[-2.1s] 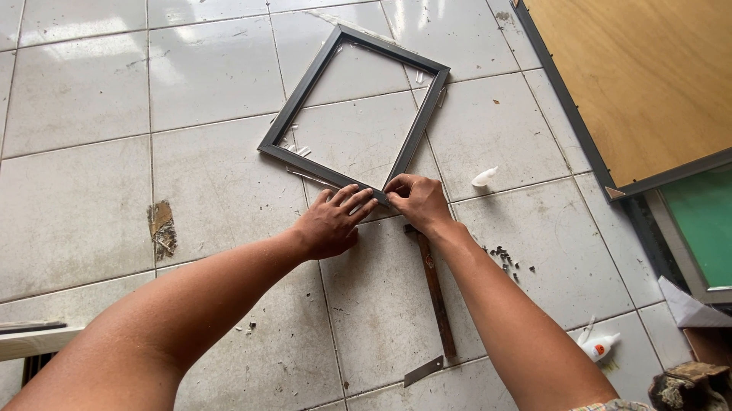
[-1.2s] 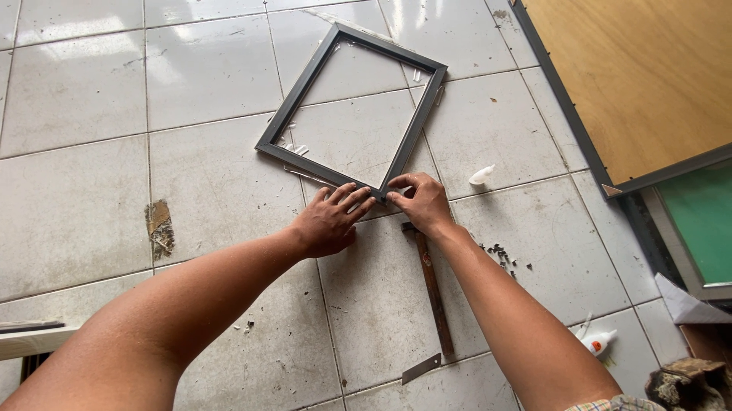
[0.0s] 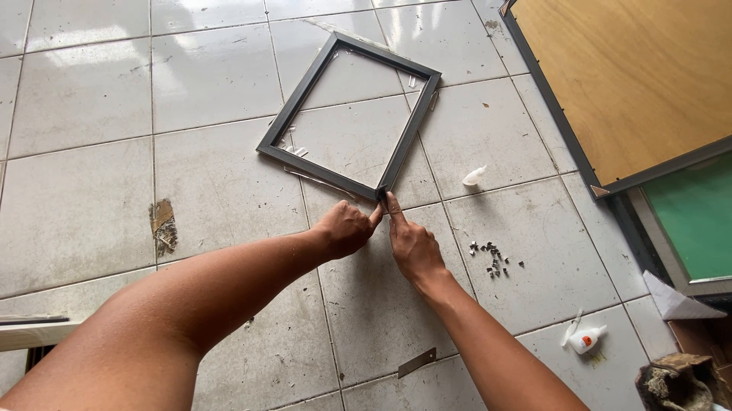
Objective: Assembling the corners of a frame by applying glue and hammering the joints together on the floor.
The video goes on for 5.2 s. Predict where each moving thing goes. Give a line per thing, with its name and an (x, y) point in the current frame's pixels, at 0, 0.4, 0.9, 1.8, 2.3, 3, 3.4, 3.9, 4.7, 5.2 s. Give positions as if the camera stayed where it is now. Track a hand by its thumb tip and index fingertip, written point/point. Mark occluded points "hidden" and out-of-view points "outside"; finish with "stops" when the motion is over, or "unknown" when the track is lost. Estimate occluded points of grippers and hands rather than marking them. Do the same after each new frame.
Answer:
dark gray picture frame: (350, 115) (350, 115) (350, 115) (346, 115) (329, 114) (326, 107) (335, 118) stops
hammer with wooden handle: (404, 242) (407, 231) (406, 229) (422, 278) (409, 289) (383, 256) (378, 300) stops
left hand: (357, 237)/(381, 205) (359, 238)/(381, 206) (358, 236)/(378, 207) (314, 180)/(331, 161) (386, 168)/(373, 141) (359, 187)/(365, 169) (365, 206)/(375, 183) (348, 189)/(371, 173) (396, 222)/(391, 228) (435, 252)/(438, 251)
right hand: (394, 224)/(388, 194) (396, 215)/(394, 181) (392, 215)/(389, 182) (409, 222)/(419, 227) (382, 208)/(385, 217) (365, 209)/(382, 193) (387, 221)/(380, 233) (394, 173)/(387, 194) (429, 195)/(431, 215) (477, 241)/(475, 242)

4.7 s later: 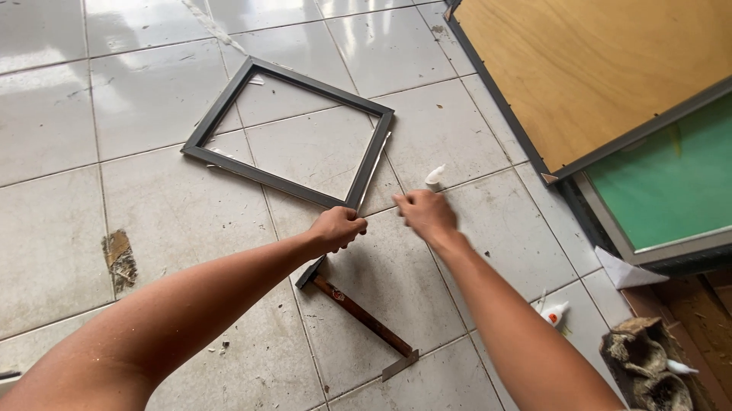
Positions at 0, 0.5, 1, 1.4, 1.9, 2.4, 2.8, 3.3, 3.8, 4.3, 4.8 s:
hammer with wooden handle: (356, 311) (356, 311) (356, 311) (356, 311) (356, 311) (356, 311) (356, 311) (356, 311) (395, 230) (384, 234) (382, 226)
small metal V-nail: hidden hidden hidden (408, 221) (355, 199) (350, 210) (351, 209) (348, 208) hidden hidden hidden
left hand: (366, 228)/(362, 234) (406, 254)/(410, 252) (410, 245)/(411, 241) (404, 225)/(405, 229) (332, 213)/(333, 216) (321, 240)/(346, 212) (321, 239)/(346, 210) (307, 235)/(315, 220) (325, 242)/(344, 216) (323, 240)/(351, 214) (325, 240)/(352, 217)
right hand: (395, 199)/(399, 218) (445, 238)/(444, 239) (444, 238)/(440, 238) (411, 221)/(411, 221) (356, 194)/(354, 193) (348, 200)/(346, 199) (347, 201)/(345, 200) (321, 293)/(340, 279) (382, 216)/(381, 190) (369, 222)/(358, 191) (364, 217)/(358, 183)

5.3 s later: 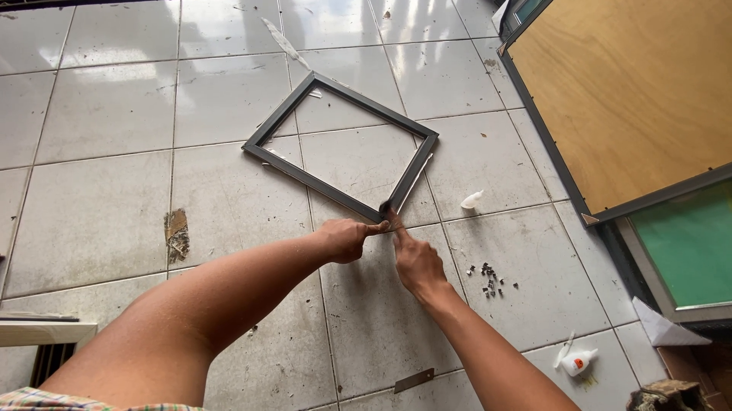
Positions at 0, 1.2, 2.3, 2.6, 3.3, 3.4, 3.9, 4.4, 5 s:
hammer with wooden handle: (411, 251) (393, 309) (393, 309) (393, 309) (393, 309) (393, 309) (403, 294) (416, 242) (408, 245)
small metal V-nail: hidden (372, 213) (387, 203) (382, 208) (380, 213) (380, 213) (381, 213) hidden hidden
left hand: (356, 245)/(384, 229) (351, 169)/(378, 200) (367, 242)/(376, 211) (367, 242)/(376, 213) (365, 244)/(376, 212) (363, 243)/(376, 212) (355, 242)/(361, 220) (363, 245)/(381, 218) (364, 257)/(381, 222)
right hand: (395, 237)/(387, 209) (374, 218)/(371, 209) (383, 201)/(386, 194) (387, 207)/(377, 198) (385, 212)/(380, 180) (386, 210)/(387, 181) (368, 278)/(373, 277) (403, 230)/(397, 199) (390, 230)/(385, 208)

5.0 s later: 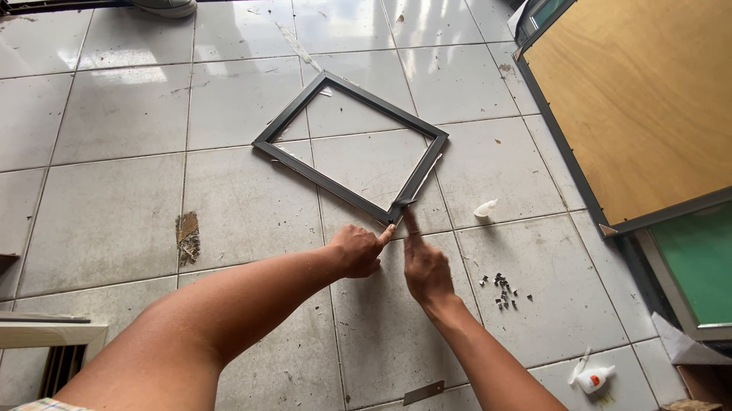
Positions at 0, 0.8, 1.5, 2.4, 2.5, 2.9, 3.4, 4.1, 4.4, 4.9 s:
dark gray picture frame: (352, 145) (352, 145) (351, 145) (348, 149) (350, 148) (329, 146) (355, 150) (369, 138) (355, 141) (346, 146)
hammer with wooden handle: (420, 255) (416, 257) (425, 293) (400, 316) stops
left hand: (374, 265)/(392, 228) (380, 263)/(394, 226) (417, 205)/(401, 180) (320, 209)/(342, 203) (325, 208)/(345, 203) (403, 184)/(380, 181) (332, 206)/(349, 187) (314, 163)/(298, 139) (355, 187)/(349, 194) (294, 167)/(309, 194)
right hand: (402, 239)/(397, 215) (404, 244)/(392, 211) (420, 259)/(430, 244) (412, 206)/(407, 215) (411, 207)/(404, 215) (379, 208)/(366, 223) (427, 170)/(407, 184) (421, 195)/(420, 207) (383, 205)/(377, 218) (448, 182)/(425, 191)

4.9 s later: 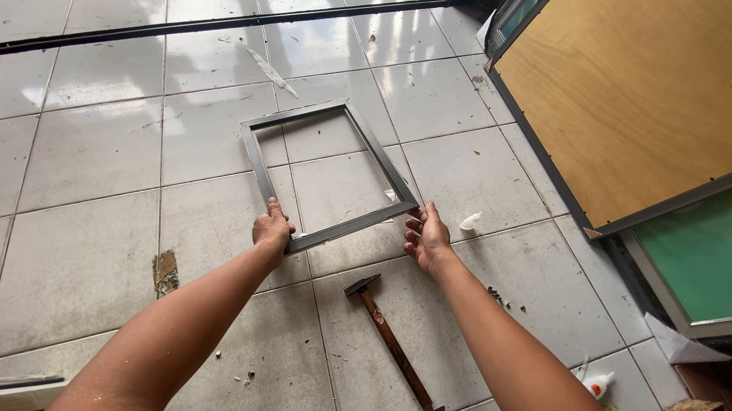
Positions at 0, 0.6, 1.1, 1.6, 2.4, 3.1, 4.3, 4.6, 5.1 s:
dark gray picture frame: (325, 171) (340, 163) (333, 162) stops
small metal V-nail: hidden hidden hidden hidden (493, 273) (368, 231) (363, 236) stops
left hand: (273, 196)/(291, 222) (362, 241)/(373, 208) (327, 224)/(344, 225) (428, 280)/(448, 266) (462, 302)/(460, 294) (331, 266)/(354, 236) (336, 269)/(367, 242) stops
right hand: (430, 201)/(408, 211) (405, 220)/(393, 234) (357, 274)/(351, 250) (483, 281)/(485, 280) (497, 275)/(501, 268) (372, 231)/(366, 229) (364, 235)/(359, 218) stops

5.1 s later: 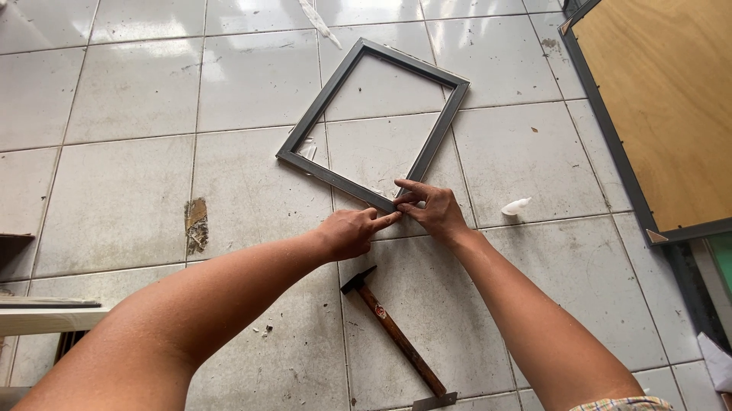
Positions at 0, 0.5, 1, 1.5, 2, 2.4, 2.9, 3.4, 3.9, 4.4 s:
hammer with wooden handle: (396, 333) (396, 333) (398, 336) (443, 264) (433, 246) (431, 240) (426, 246) (423, 253) (425, 242) (413, 297)
left hand: (362, 237)/(400, 214) (363, 235)/(400, 214) (348, 236)/(384, 216) (356, 241)/(389, 213) (361, 241)/(398, 216) (362, 240)/(396, 216) (362, 241)/(397, 214) (363, 240)/(396, 217) (363, 240)/(395, 215) (380, 227)/(383, 208)
right hand: (400, 207)/(393, 181) (401, 208)/(396, 180) (366, 304)/(388, 289) (428, 227)/(434, 213) (418, 223)/(415, 190) (417, 216)/(419, 184) (410, 221)/(410, 186) (407, 229)/(405, 201) (403, 218)/(404, 196) (415, 234)/(424, 243)

